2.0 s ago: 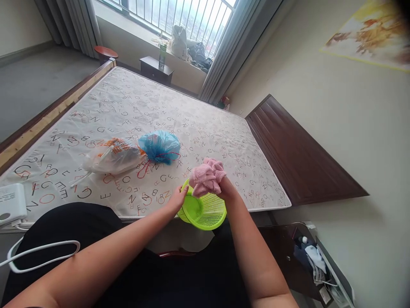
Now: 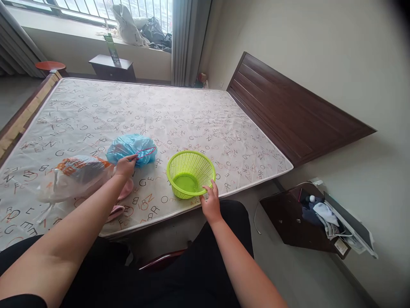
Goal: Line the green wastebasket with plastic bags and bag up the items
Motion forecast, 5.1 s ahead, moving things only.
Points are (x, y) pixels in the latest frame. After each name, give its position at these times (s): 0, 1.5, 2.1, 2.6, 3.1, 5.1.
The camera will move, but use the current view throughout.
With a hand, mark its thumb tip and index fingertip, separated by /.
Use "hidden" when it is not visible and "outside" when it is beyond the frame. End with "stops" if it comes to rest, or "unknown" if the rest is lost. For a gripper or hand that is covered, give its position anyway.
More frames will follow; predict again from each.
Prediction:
blue drawstring plastic bag: (133, 149) (143, 182) (143, 182) (136, 182) (140, 188) (118, 210)
left hand: (138, 159)/(138, 157) (121, 178)/(123, 179) (126, 178)/(131, 176) (106, 168)/(113, 168) (114, 171)/(124, 175) (111, 186)/(108, 186)
right hand: (202, 195)/(202, 187) (164, 173)/(163, 176) (160, 182)/(159, 176) (151, 191)/(145, 189) (142, 192)/(137, 190) (150, 200)/(147, 201)

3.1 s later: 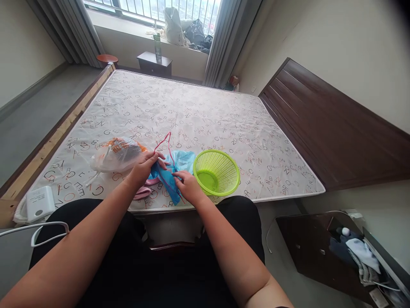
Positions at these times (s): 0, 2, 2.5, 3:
blue drawstring plastic bag: (173, 174) (152, 189) (170, 178) (157, 194)
small filled white plastic bag: hidden (155, 182) (155, 158) (155, 135)
left hand: (159, 154)/(163, 159) (152, 166)/(147, 166) unknown
right hand: (175, 177)/(170, 174) (179, 187)/(175, 187) (198, 197)/(197, 198) (185, 197)/(185, 196)

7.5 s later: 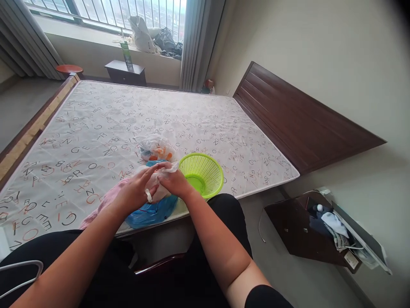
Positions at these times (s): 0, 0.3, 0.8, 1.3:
left hand: (153, 183)/(155, 167) (147, 178)/(152, 173) (135, 172)/(135, 170) (122, 162)/(120, 162)
right hand: (159, 177)/(156, 168) (149, 181)/(148, 169) (180, 159)/(178, 166) (185, 159)/(184, 166)

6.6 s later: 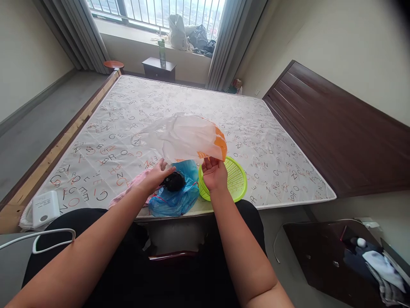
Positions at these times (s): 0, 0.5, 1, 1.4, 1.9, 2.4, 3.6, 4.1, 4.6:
blue drawstring plastic bag: (176, 195) (176, 195) (176, 195) (176, 195) (176, 195) (176, 195) (187, 191) (206, 230) (224, 204)
large white bag with orange lettering: (186, 139) (155, 144) (150, 149) (137, 138) (140, 154) hidden (113, 162) stops
black plastic bundle: (174, 181) (170, 188) (170, 188) (170, 188) (170, 188) (170, 188) (174, 193) (172, 200) (169, 206)
right hand: (217, 157)/(214, 155) (201, 163)/(201, 166) (203, 158)/(201, 158) (198, 163)/(198, 162) (181, 177)/(181, 177) (184, 181)/(183, 181) (190, 196)/(188, 195) (205, 182)/(203, 186) (285, 186)/(278, 196)

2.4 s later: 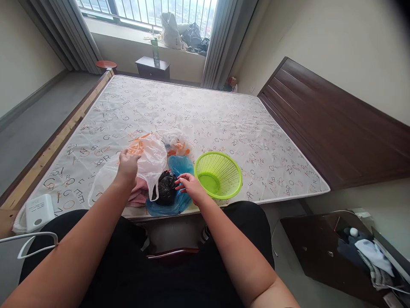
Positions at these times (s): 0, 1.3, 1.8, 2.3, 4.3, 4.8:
blue drawstring plastic bag: (176, 192) (182, 188) (192, 219) (212, 195) (212, 195) (197, 205)
black plastic bundle: (166, 188) (170, 191) (166, 198) (163, 204) stops
right hand: (179, 179)/(178, 179) (187, 194)/(185, 193) (199, 179)/(197, 183) (274, 178)/(269, 189) (232, 183)/(235, 186) (231, 199)/(225, 200)

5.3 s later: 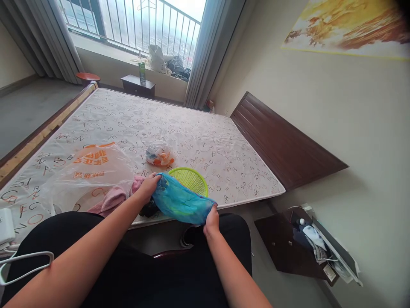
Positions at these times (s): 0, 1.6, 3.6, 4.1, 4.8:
green plastic basket: (188, 186) (188, 186) (181, 193) (176, 191) (181, 194)
left hand: (164, 177)/(163, 176) (152, 189)/(156, 184) (161, 188)/(162, 179) (162, 191)/(164, 180) (165, 189)/(166, 181)
right hand: (215, 203)/(208, 205) (210, 192)/(210, 194) (166, 189)/(169, 189) (176, 194)/(178, 191) (202, 202)/(202, 196)

